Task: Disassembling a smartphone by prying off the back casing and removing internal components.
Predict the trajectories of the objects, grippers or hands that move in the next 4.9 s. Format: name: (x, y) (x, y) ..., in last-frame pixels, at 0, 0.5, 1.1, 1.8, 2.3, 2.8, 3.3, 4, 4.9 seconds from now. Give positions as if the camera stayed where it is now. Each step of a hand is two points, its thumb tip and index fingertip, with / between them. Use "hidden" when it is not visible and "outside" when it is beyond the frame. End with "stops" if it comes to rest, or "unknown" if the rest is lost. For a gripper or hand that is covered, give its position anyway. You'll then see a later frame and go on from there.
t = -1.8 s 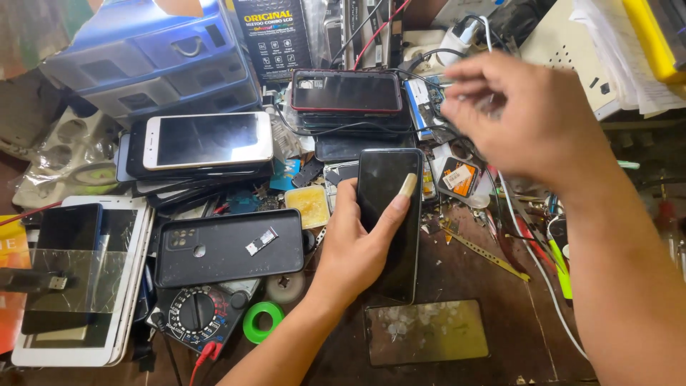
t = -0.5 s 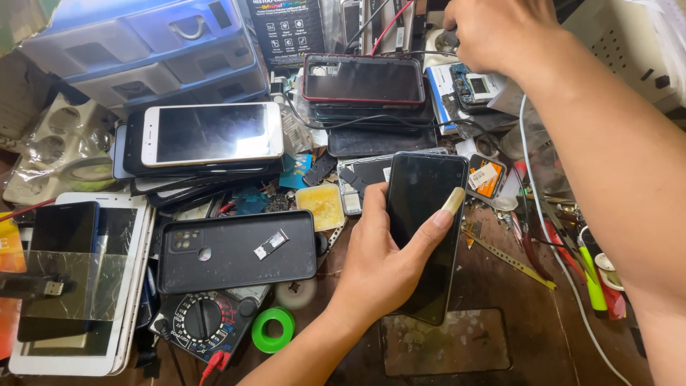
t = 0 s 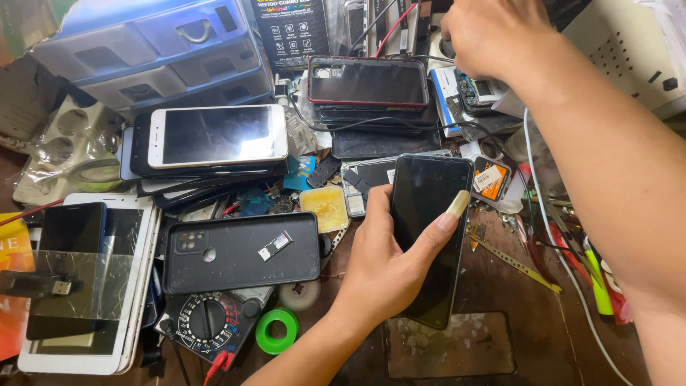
black smartphone: (429, 236) (418, 234) (432, 236) (451, 237) (442, 227) (440, 226) (435, 220) (440, 224) (425, 243)
left hand: (449, 217)/(417, 202) (436, 210)/(407, 195) (472, 244)/(425, 193) (497, 304)/(449, 182) (421, 255)/(453, 175) (423, 259)/(456, 174) (431, 251)/(437, 173) (438, 249)/(441, 174) (398, 268)/(455, 201)
right hand: (479, 51)/(455, 41) (473, 52)/(456, 51) (510, 126)/(488, 104) (485, 241)/(473, 204) (496, 249)/(495, 208) (530, 260)/(497, 192) (510, 239)/(502, 191) (513, 243)/(511, 198) (490, 278)/(475, 212)

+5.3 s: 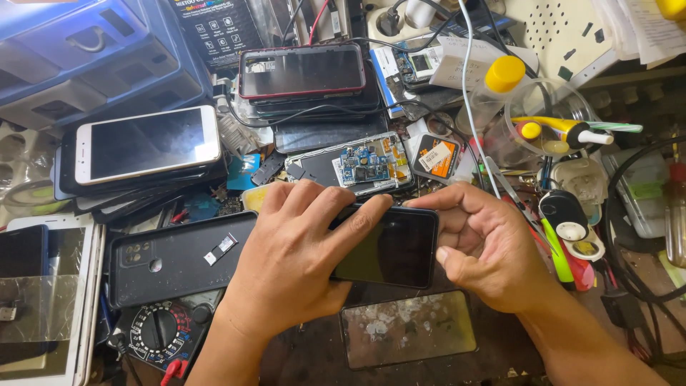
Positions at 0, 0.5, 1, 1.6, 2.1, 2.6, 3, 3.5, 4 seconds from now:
black smartphone: (362, 243) (364, 246) (359, 242) (369, 216) (336, 210) (306, 237) (313, 242) (324, 249) (327, 238)
left hand: (342, 267)/(383, 199) (339, 273)/(389, 204) (337, 268)/(382, 199) (327, 226)/(373, 162) (215, 206)/(261, 135) (162, 230)/(256, 166) (173, 209)/(268, 168) (219, 178)/(316, 166) (238, 170)/(329, 156)
right hand: (435, 251)/(415, 209) (438, 246)/(418, 213) (431, 252)/(412, 209) (444, 232)/(433, 198) (441, 251)/(439, 208) (408, 257)/(398, 224) (419, 263)/(407, 244) (409, 291)/(394, 252) (403, 296)/(398, 249)

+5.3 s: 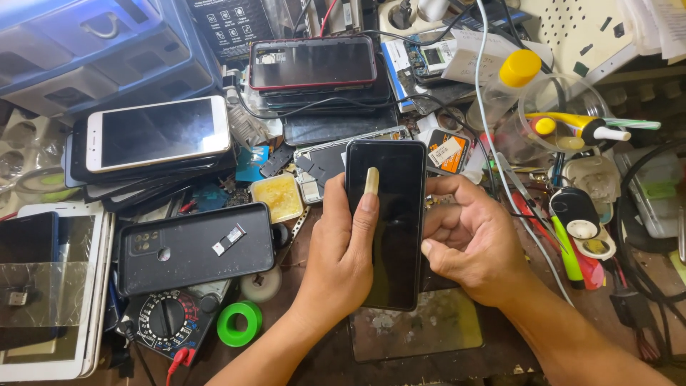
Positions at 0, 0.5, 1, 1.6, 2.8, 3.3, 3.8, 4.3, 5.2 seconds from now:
black smartphone: (384, 223) (363, 207) (393, 230) (407, 243) (359, 192) (433, 171) (413, 239) (394, 217) (393, 219)
left hand: (366, 195)/(373, 186) (339, 183)/(350, 191) (375, 196)/(381, 204) (391, 209)/(399, 205) (337, 183)/(342, 186) (388, 204)/(310, 150) (457, 282)/(429, 190) (443, 243)/(384, 167) (428, 236)/(386, 169)
right hand: (419, 245)/(417, 192) (401, 276)/(388, 216) (426, 249)/(421, 196) (451, 222)/(448, 169) (421, 245)/(407, 195) (497, 181)/(482, 152) (443, 213)/(423, 216) (460, 216)/(435, 166) (458, 218)/(440, 185)

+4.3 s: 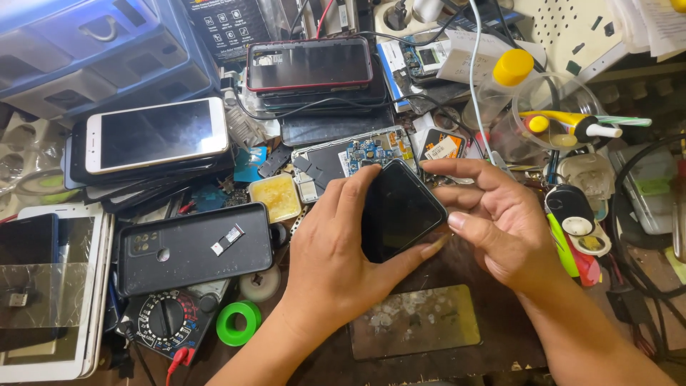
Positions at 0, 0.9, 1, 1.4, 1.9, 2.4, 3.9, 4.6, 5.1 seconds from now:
black smartphone: (388, 220) (387, 222) (386, 222) (397, 241) (401, 243) (379, 213) (344, 206) (324, 203) (339, 210)
left hand: (436, 245)/(378, 170) (422, 238)/(379, 172) (422, 238)/(379, 169) (431, 268)/(414, 192) (426, 274)/(417, 194) (419, 238)/(371, 168) (390, 185)/(303, 164) (361, 170)/(289, 165) (326, 162)/(296, 170)
right hand: (453, 218)/(428, 168) (452, 220)/(434, 187) (452, 217)/(434, 187) (453, 198)/(424, 188) (449, 200)/(427, 197) (457, 204)/(430, 175) (383, 275)/(380, 259) (388, 279)/(376, 219) (398, 279)/(407, 245)

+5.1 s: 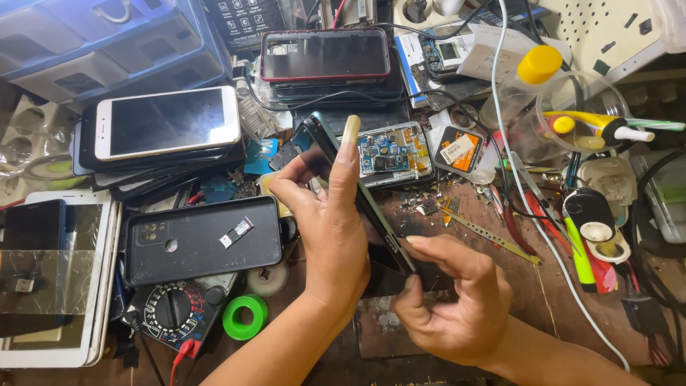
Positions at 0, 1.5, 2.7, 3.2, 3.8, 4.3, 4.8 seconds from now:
black smartphone: (356, 202) (336, 221) (362, 215) (353, 223) (347, 222) (330, 219) (273, 205)
blue-gray phone back cover: (367, 202) (347, 213) (371, 214) (379, 201) (392, 171) (433, 144) (430, 141)
left hand: (346, 151)/(313, 159) (295, 164)/(352, 164) (338, 166)/(343, 168) (319, 173)/(359, 184) (301, 181)/(366, 154) (284, 182)/(334, 146) (214, 172)/(267, 145)
right hand: (413, 274)/(425, 239) (413, 302)/(409, 294) (402, 303)/(396, 236) (417, 281)/(405, 222) (450, 223)/(448, 187) (487, 174)/(486, 153) (486, 174)/(487, 154)

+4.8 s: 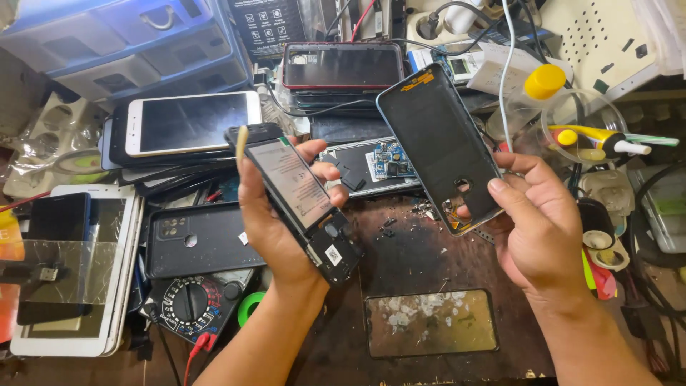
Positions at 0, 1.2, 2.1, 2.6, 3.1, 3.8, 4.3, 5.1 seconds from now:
black smartphone: (296, 202) (274, 206) (287, 210) (298, 212) (295, 211) (341, 217) (407, 262) (435, 232)
blue-gray phone back cover: (442, 148) (421, 186) (404, 168) (394, 166) (400, 162) (405, 165) stops
left hand: (245, 168)/(292, 145) (219, 177)/(267, 142) (238, 178)/(280, 143) (247, 176)/(288, 149) (251, 175)/(289, 145) (288, 164)/(357, 147) (401, 196)/(474, 221) (453, 240)/(477, 223)
right hand: (495, 180)/(496, 162) (403, 235)/(422, 200) (372, 211)/(400, 186) (372, 202)/(383, 184) (379, 214)/(397, 193) (425, 233)/(426, 217) (464, 220)/(453, 160) (486, 205)/(499, 143)

